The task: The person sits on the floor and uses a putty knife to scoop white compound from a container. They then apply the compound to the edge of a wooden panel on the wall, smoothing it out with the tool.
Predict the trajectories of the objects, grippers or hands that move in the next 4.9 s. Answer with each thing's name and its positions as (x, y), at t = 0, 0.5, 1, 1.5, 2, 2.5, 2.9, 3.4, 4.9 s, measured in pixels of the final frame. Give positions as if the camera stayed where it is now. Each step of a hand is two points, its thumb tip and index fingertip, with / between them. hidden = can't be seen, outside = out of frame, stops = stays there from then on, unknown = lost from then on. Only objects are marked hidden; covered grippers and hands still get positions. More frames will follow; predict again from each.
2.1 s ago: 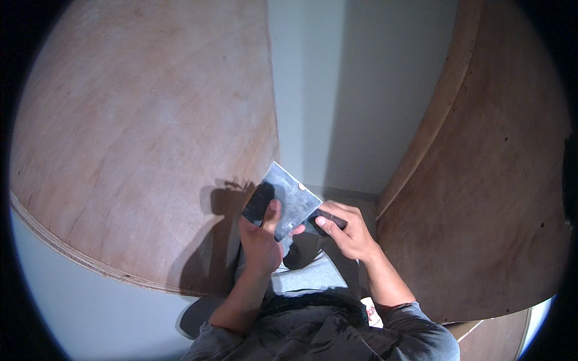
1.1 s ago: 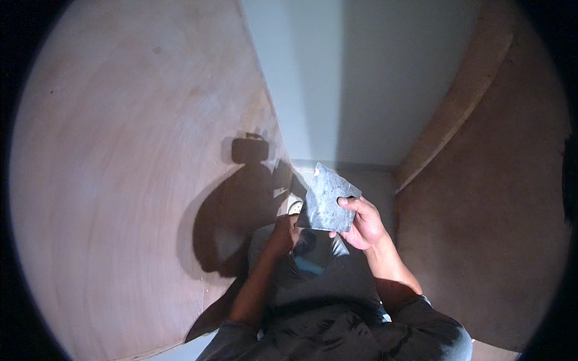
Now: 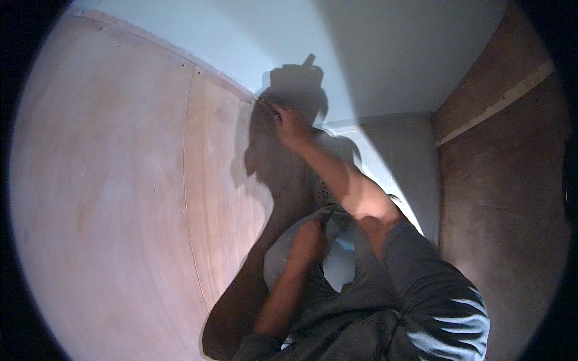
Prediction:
dark metal scraper blade: (321, 217) (329, 216) (323, 223) (350, 289) (381, 301) (398, 325) (388, 314) (394, 312) (394, 349)
pale-stained metal scraper blade: (271, 108) (288, 124) (394, 195) (399, 301) (448, 351) (448, 336) (418, 323) (449, 320) (438, 317)
left hand: (321, 228)/(325, 216) (323, 225)/(322, 215) (316, 224)/(321, 211) (332, 285)/(347, 287) (369, 305)/(398, 290) (387, 330)/(404, 310) (379, 319)/(392, 299) (382, 315)/(398, 297) (391, 341)/(405, 338)
right hand: (276, 117)/(273, 102) (296, 136)/(284, 124) (407, 183)/(394, 174) (398, 295)/(397, 277) (445, 358)/(468, 335) (443, 346)/(473, 324) (411, 324)/(418, 301) (440, 335)/(476, 317) (444, 323)/(432, 305)

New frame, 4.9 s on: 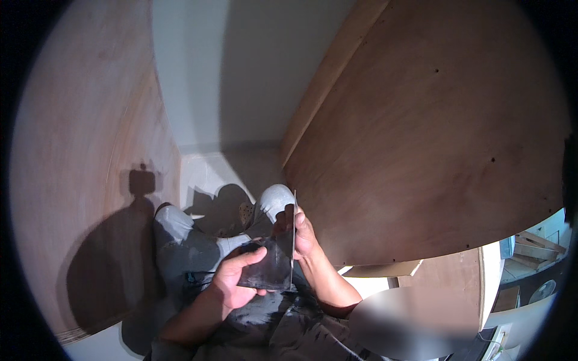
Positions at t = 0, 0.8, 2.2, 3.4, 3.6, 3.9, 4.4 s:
dark metal scraper blade: (266, 263) (205, 226) (220, 212) (232, 170) (229, 131) (256, 119) (258, 147)
pale-stained metal scraper blade: (293, 226) (256, 235) (271, 222) (325, 270) (336, 288) (341, 308) (336, 310)
left hand: (253, 247)/(268, 246) (194, 231)/(195, 213) (217, 212)/(214, 203) (231, 182)/(225, 159) (222, 143)/(225, 119) (242, 127)/(263, 108) (260, 134)/(251, 140)
right hand: (300, 224)/(281, 220) (262, 227)/(260, 207) (283, 235)/(271, 213) (331, 275)/(326, 266) (343, 289)/(340, 281) (347, 305)/(346, 299) (346, 301)/(344, 299)

